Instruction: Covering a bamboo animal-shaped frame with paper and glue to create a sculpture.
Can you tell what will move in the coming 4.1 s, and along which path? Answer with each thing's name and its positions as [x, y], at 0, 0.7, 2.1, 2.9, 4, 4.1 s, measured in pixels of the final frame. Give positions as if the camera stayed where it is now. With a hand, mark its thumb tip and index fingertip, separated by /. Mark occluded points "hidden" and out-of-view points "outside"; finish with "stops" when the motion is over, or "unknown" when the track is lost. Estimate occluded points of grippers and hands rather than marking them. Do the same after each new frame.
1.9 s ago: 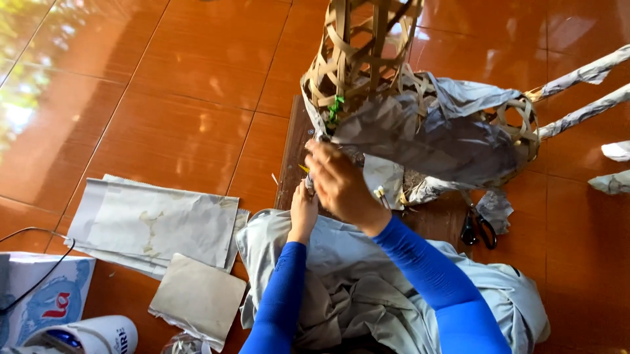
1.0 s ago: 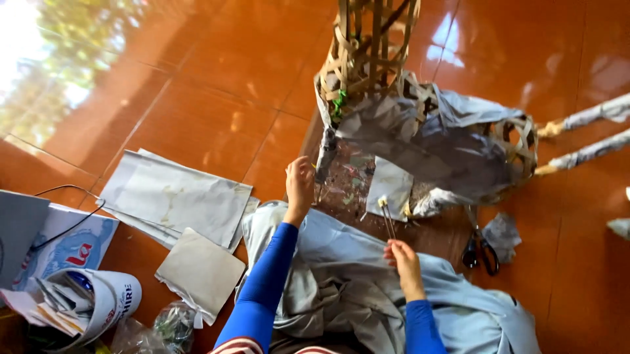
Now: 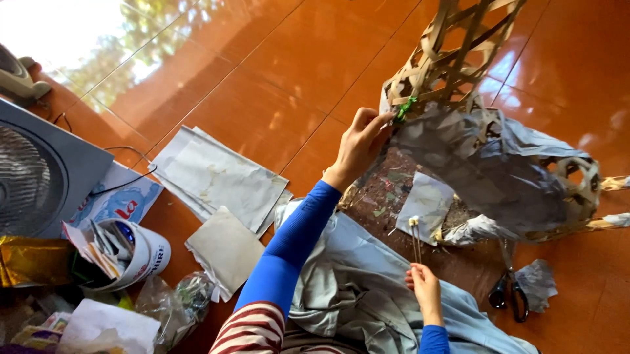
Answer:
woven bamboo animal frame partly covered with paper: [468, 133] [474, 146] [477, 136] [477, 146] [490, 151] [490, 151]
left hand: [390, 130]/[392, 115] [398, 126]/[401, 114] [392, 127]/[393, 119] [394, 131]/[402, 117] [382, 232]/[386, 231] [385, 238]/[390, 239]

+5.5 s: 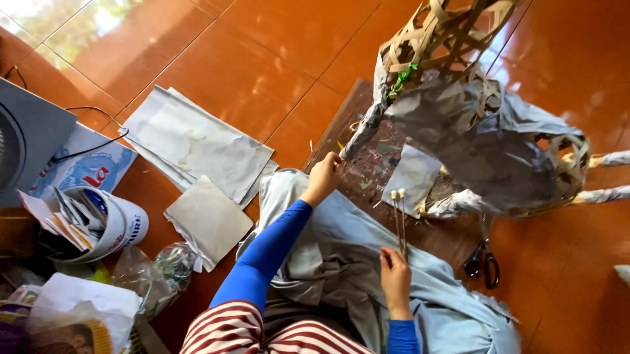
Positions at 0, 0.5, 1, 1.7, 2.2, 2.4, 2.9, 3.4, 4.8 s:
woven bamboo animal frame partly covered with paper: [468, 113] [466, 110] [474, 120] [488, 126] [491, 120] [488, 120] [480, 126] [475, 132] [494, 102]
left hand: [342, 165]/[339, 162] [342, 172]/[334, 152] [350, 177]/[347, 159] [353, 180]/[348, 162] [352, 178]/[347, 161] [351, 179]/[347, 161] [349, 181]/[338, 160] [350, 182]/[342, 162] [349, 182]/[354, 174]
right hand: [383, 254]/[383, 248] [430, 236]/[433, 221] [391, 231]/[389, 222] [375, 167]/[375, 149] [429, 182]/[483, 157] [410, 193]/[444, 164] [441, 195]/[443, 174] [365, 220]/[365, 205] [366, 136]/[369, 136]

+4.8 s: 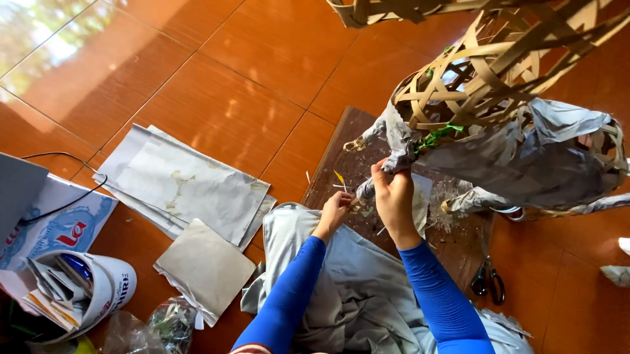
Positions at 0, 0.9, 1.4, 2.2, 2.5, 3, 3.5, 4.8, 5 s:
woven bamboo animal frame partly covered with paper: [492, 123] [451, 122] [451, 156] [450, 129] [464, 130] [459, 130] [461, 133] [452, 137] [452, 134]
left hand: [347, 204]/[351, 195] [333, 199]/[324, 186] [341, 184]/[317, 161] [337, 186]/[322, 168] [338, 183]/[325, 168] [337, 185]/[325, 169] [339, 178]/[328, 160] [331, 180]/[317, 163] [333, 185]/[314, 157]
right hand: [377, 165]/[379, 164] [479, 170]/[480, 153] [516, 174]/[514, 163] [499, 177]/[499, 177] [475, 216]/[481, 201] [444, 211]/[468, 190] [443, 203]/[454, 195] [437, 212]/[463, 204] [426, 229]/[455, 220]

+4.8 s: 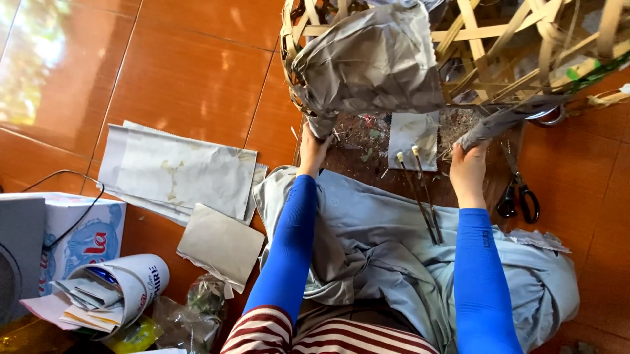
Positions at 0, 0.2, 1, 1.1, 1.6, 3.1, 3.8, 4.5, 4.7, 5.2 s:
woven bamboo animal frame partly covered with paper: [458, 49] [460, 45] [472, 51] stops
pair of thin glue sticks with pale swab tips: [422, 197] [422, 197] [422, 197] [422, 197] [438, 195] [306, 222] [432, 215] [568, 208] [599, 163] [555, 164]
left hand: [332, 134]/[313, 119] [335, 139]/[308, 114] [387, 205]/[385, 196] [387, 200]/[385, 190] [391, 197]/[388, 190] [389, 197]/[391, 187] [381, 191]/[381, 184] [383, 199]/[376, 197] [391, 186]/[381, 183] [405, 162]/[388, 148]
right hand: [457, 142]/[487, 125] [447, 164]/[480, 146] [423, 204]/[440, 184] [423, 206]/[440, 183] [443, 197]/[448, 183] [349, 216]/[335, 201] [484, 234]/[478, 218] [528, 226]/[527, 208] [552, 189]/[552, 169] [521, 119]/[524, 114]

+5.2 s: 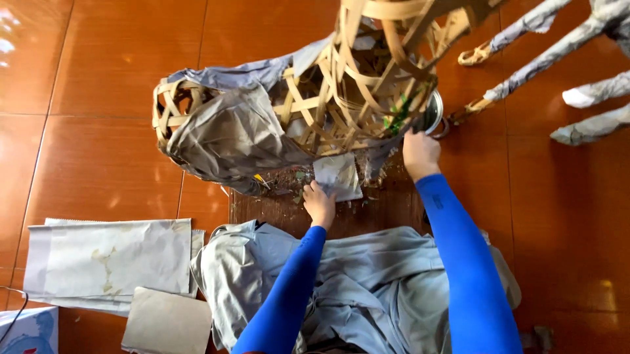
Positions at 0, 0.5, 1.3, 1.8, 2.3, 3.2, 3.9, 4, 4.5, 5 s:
pair of thin glue sticks with pale swab tips: [429, 170] [418, 172] [415, 170] [415, 164] [432, 151] [340, 179] [335, 216] [338, 225] [358, 221] [317, 167]
small glue-smeared grey paper piece: [338, 177] [338, 177] [332, 179] [328, 177] [317, 180] [324, 176] [326, 172] [327, 173] [329, 173] [328, 166]
left hand: [335, 191]/[317, 182] [330, 191]/[319, 182] [325, 195]/[314, 187] [313, 193]/[308, 185] [313, 203]/[301, 194] [322, 194]/[321, 192] stops
right hand: [415, 136]/[418, 131] [420, 191]/[415, 185] [417, 190]/[410, 184] [417, 186]/[410, 180] [434, 179]/[424, 171] [361, 202]/[350, 186] [347, 244]/[344, 225] [353, 249]/[349, 231] [370, 244]/[366, 227] [331, 186]/[326, 174]

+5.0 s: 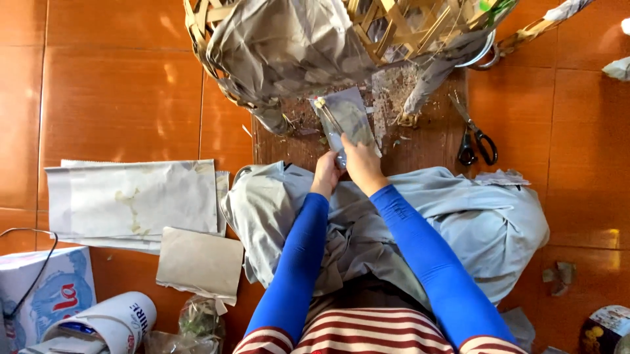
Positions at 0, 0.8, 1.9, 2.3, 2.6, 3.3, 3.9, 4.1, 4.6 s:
pair of thin glue sticks with pale swab tips: [336, 126] [351, 121] [367, 167] [389, 184] [357, 146] [378, 124] [376, 196] [397, 187] [399, 187]
small glue-smeared grey paper piece: [345, 122] [351, 123] [352, 126] [351, 127] [351, 127] [356, 128] [360, 131] [353, 135] [359, 132]
right hand: [352, 147]/[347, 133] [358, 144]/[354, 128] [383, 189]/[378, 172] [404, 206]/[398, 191] [371, 167]/[366, 151] [386, 145]/[386, 130] [393, 218]/[389, 202] [411, 206]/[409, 192] [412, 208]/[410, 193]

